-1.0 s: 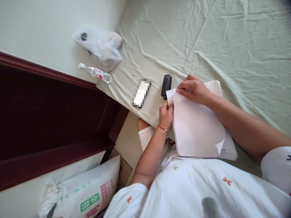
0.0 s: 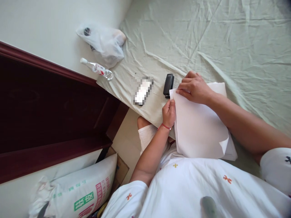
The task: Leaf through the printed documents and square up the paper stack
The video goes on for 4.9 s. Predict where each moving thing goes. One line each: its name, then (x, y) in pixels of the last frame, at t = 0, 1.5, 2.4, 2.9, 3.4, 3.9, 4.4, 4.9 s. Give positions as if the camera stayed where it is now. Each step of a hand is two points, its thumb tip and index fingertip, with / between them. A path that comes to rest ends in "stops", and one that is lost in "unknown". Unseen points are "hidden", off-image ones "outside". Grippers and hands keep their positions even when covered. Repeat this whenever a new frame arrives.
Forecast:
right hand: (176, 92)/(180, 95) (178, 89)/(176, 92) stops

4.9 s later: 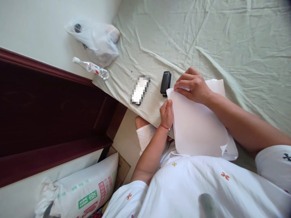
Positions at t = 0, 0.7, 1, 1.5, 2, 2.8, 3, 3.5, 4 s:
stack of white printed papers: (199, 121) (199, 121) (200, 120) (199, 120) (199, 120) (200, 121) (200, 121) (201, 121) (182, 115)
left hand: (170, 100)/(173, 105) (170, 101)/(173, 107) (171, 100)/(175, 104) (171, 101)/(174, 105) (170, 100)/(174, 105) (171, 101)/(175, 104) (172, 101)/(175, 104) (182, 110)/(182, 107) (166, 113)/(168, 111)
right hand: (175, 89)/(173, 91) (172, 89)/(172, 92) (171, 90)/(171, 92) (171, 90)/(168, 90) (172, 91)/(170, 91) (171, 90)/(169, 92) (171, 90)/(167, 89) (170, 88)/(172, 92) (173, 95)/(169, 81)

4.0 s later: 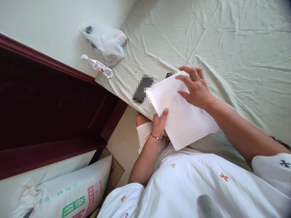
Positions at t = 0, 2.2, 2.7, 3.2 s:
stack of white printed papers: (183, 110) (191, 117) stops
left hand: (168, 108)/(169, 108) (160, 93)/(162, 85) (164, 92)/(168, 87) (166, 91)/(169, 84)
right hand: (176, 92)/(173, 79) (204, 104)/(204, 112) stops

